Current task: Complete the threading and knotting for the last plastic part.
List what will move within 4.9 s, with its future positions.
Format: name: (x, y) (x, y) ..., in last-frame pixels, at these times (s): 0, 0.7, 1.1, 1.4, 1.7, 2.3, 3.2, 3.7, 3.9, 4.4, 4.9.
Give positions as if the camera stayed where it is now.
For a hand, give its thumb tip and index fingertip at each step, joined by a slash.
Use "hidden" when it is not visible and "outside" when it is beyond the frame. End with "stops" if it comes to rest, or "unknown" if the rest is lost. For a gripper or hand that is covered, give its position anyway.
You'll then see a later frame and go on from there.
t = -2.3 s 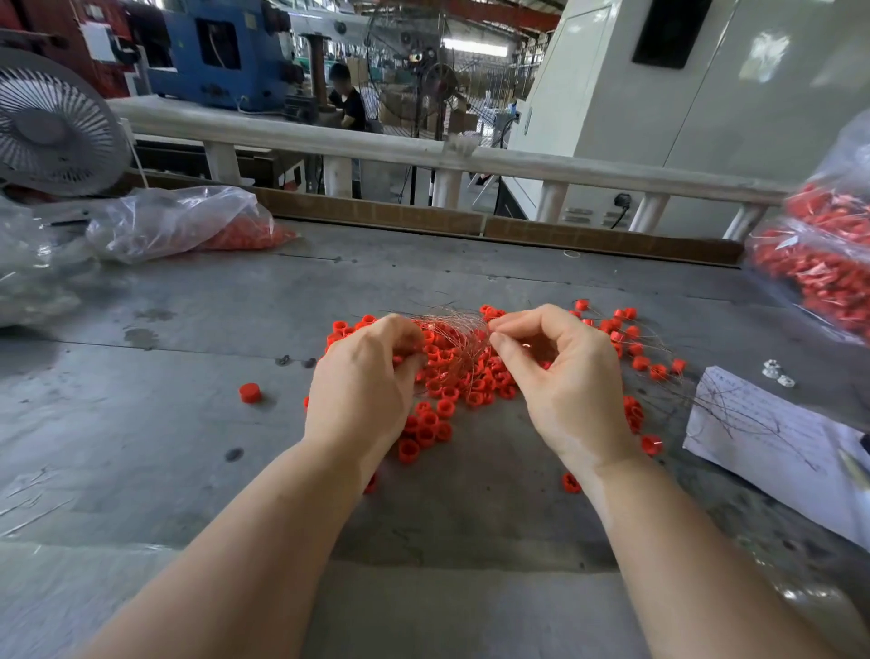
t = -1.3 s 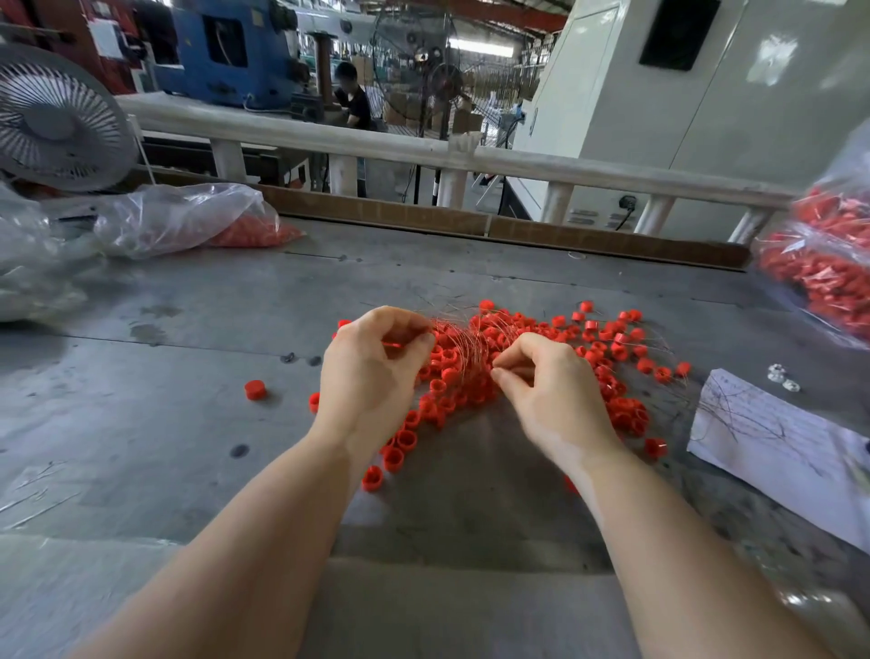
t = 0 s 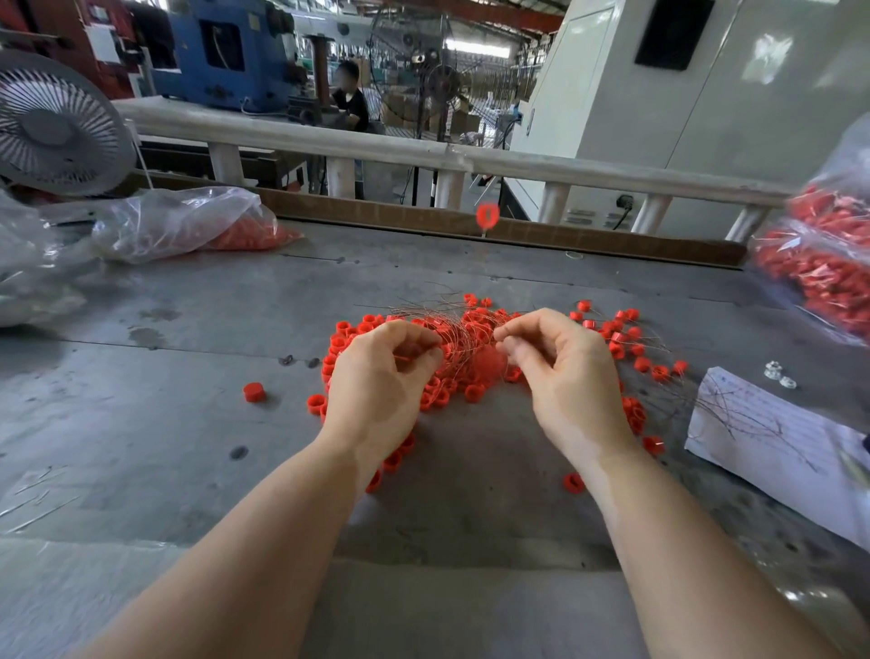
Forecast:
thin metal wire: hidden hidden hidden (572, 288) (636, 271) (500, 318) (488, 321) (487, 326) (486, 325) (490, 326) (481, 329)
left hand: (437, 349)/(444, 341) (445, 358)/(451, 350) (488, 381)/(500, 365) (463, 367)/(469, 355) (449, 360)/(462, 345) (445, 337)/(466, 318) (446, 332)/(465, 303) (446, 335)/(463, 306) (444, 333)/(463, 304) (439, 322)/(460, 305) (439, 320)/(466, 304)
right hand: (505, 339)/(492, 339) (532, 321)/(508, 325) (489, 367)/(470, 364) (555, 299)/(524, 296) (628, 276)/(598, 257) (521, 311)/(498, 311) (502, 323)/(487, 326) (498, 327)/(484, 332) (500, 327)/(486, 333) (506, 328)/(491, 333) (490, 331)/(477, 331)

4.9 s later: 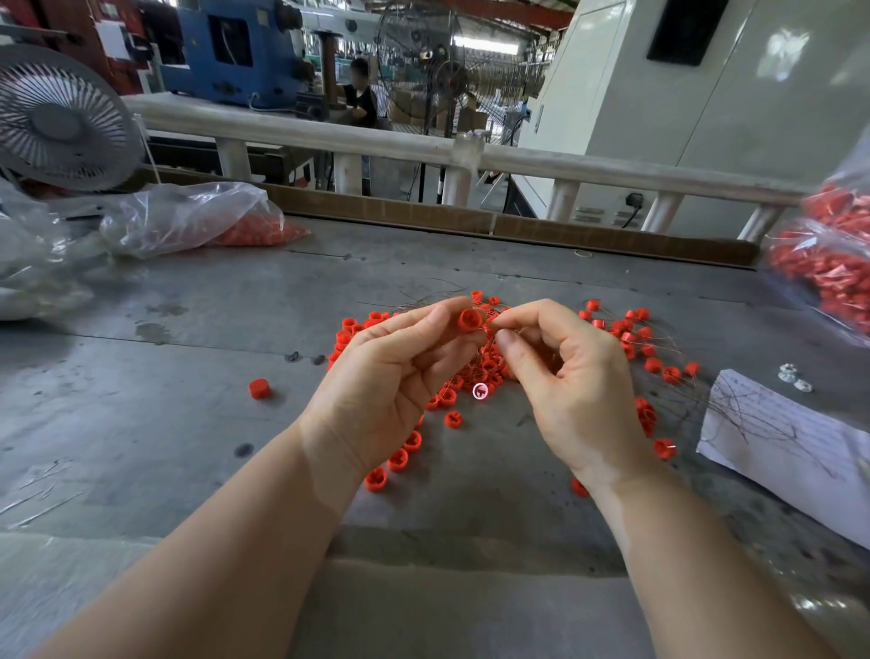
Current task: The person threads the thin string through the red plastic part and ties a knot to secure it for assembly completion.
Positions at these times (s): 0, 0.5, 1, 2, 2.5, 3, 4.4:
left hand: (448, 318)/(476, 301) (459, 335)/(480, 303) (461, 337)/(479, 303) (457, 329)/(483, 310) (454, 324)/(478, 312) (455, 329)/(478, 309) (469, 335)/(494, 305)
right hand: (500, 329)/(486, 329) (493, 335)/(485, 339) (489, 336)/(480, 343) (492, 342)/(483, 350) (490, 340)/(480, 348) (494, 332)/(489, 337) (493, 335)/(490, 350)

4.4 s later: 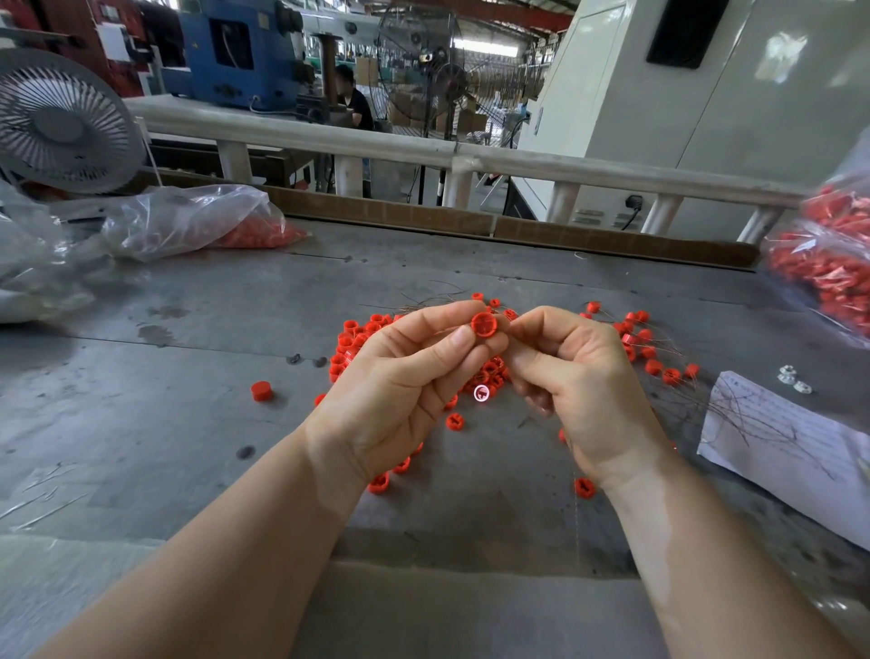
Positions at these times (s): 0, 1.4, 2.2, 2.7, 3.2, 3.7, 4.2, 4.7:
red plastic cup-shaped cap: (484, 323) (484, 329) (485, 330) (478, 329) (464, 322) (459, 322) (465, 321) (472, 327)
thin metal wire: (504, 327) (504, 329) (507, 332) (501, 333) (487, 345) (485, 333) (491, 336) (495, 329)
left hand: (470, 337)/(494, 308) (467, 339)/(494, 315) (472, 344)/(497, 316) (468, 343)/(491, 311) (454, 336)/(474, 309) (450, 335)/(470, 309) (456, 334)/(476, 306) (464, 339)/(483, 311)
right hand: (493, 337)/(490, 352) (487, 340)/(482, 348) (485, 346)/(484, 358) (486, 358)/(481, 366) (483, 359)/(473, 364) (455, 414)/(434, 408) (501, 361)/(492, 349) (522, 325)/(517, 314)

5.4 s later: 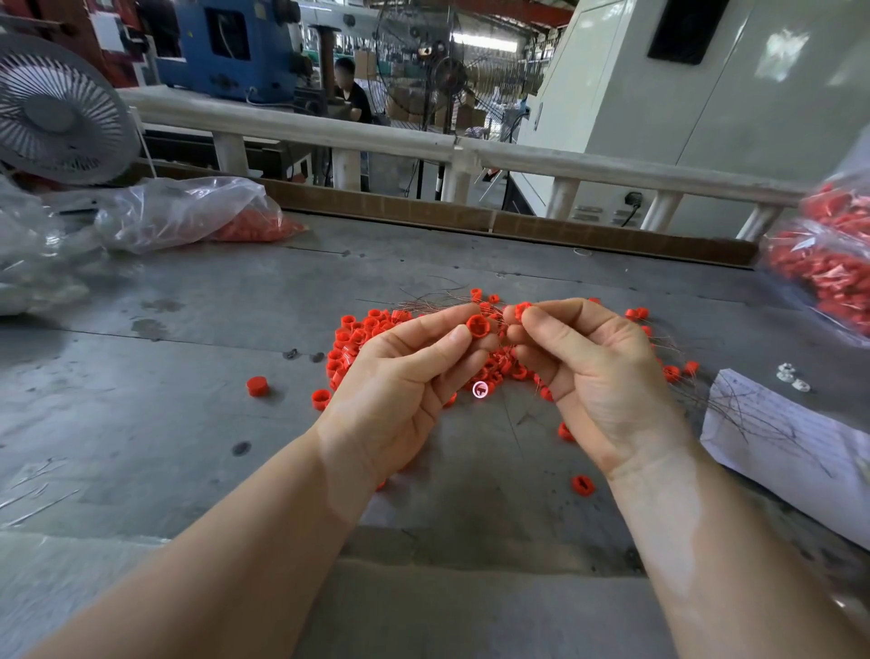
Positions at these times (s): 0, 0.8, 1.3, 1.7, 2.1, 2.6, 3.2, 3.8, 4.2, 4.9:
thin metal wire: (500, 333) (503, 370) (492, 336) (497, 321) (495, 320) (474, 470) (470, 475) (473, 478) (478, 478) (449, 475)
small red plastic plug: (522, 311) (493, 324) (496, 326) (497, 330) (498, 335) (497, 314) (484, 320) (485, 323) (485, 324) (480, 328)
right hand: (528, 319)/(526, 313) (492, 331)/(490, 324) (496, 327)/(496, 326) (475, 338)/(472, 335) (497, 338)/(499, 331) (497, 318)/(497, 315) (483, 325)/(487, 320) (488, 332)/(485, 327) (487, 333)/(483, 331) (482, 333)/(478, 330)

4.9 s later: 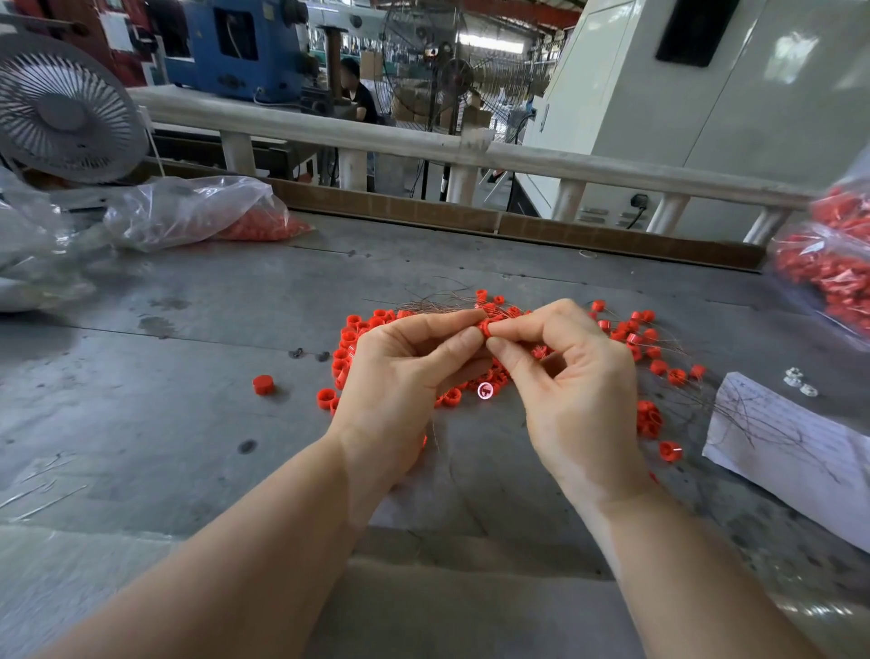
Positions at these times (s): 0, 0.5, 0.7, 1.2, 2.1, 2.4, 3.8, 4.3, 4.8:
thin metal wire: (455, 476) (457, 469) (454, 461) (428, 482) (496, 443) (496, 456) (449, 477) (445, 479) (442, 473)
left hand: (482, 339)/(494, 319) (489, 339)/(503, 320) (490, 337)/(508, 318) (488, 339)/(503, 319) (473, 335)/(491, 322) (473, 339)/(496, 328) (492, 336)/(508, 327) stops
right hand: (490, 335)/(485, 331) (499, 338)/(501, 329) (500, 334)/(500, 333) (497, 338)/(494, 336) (473, 338)/(476, 314) (472, 345)/(479, 323) (491, 334)/(467, 335) (501, 327)/(472, 337) (490, 342)/(462, 338)

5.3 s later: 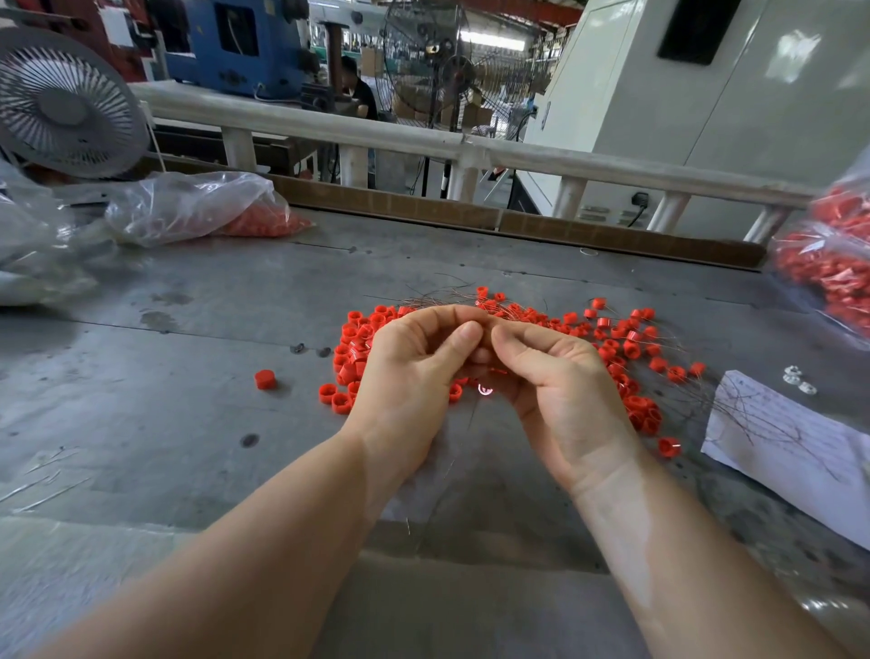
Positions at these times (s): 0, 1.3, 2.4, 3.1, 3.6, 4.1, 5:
red plastic cup-shaped cap: hidden (487, 327) (486, 360) (495, 381) (489, 358) (483, 333) (485, 327)
thin metal wire: (474, 414) (519, 416) (518, 397) (505, 369) (507, 339) (504, 333) (505, 319)
left hand: (475, 328)/(502, 324) (481, 331)/(496, 313) (489, 366)/(495, 344) (499, 393)/(510, 370) (491, 367)/(502, 344) (481, 344)/(488, 322) (479, 341)/(495, 318)
right hand: (492, 334)/(459, 324) (490, 331)/(490, 317) (493, 348)/(501, 346) (497, 347)/(493, 350) (514, 333)/(498, 319) (511, 327)/(491, 317) (499, 325)/(513, 308)

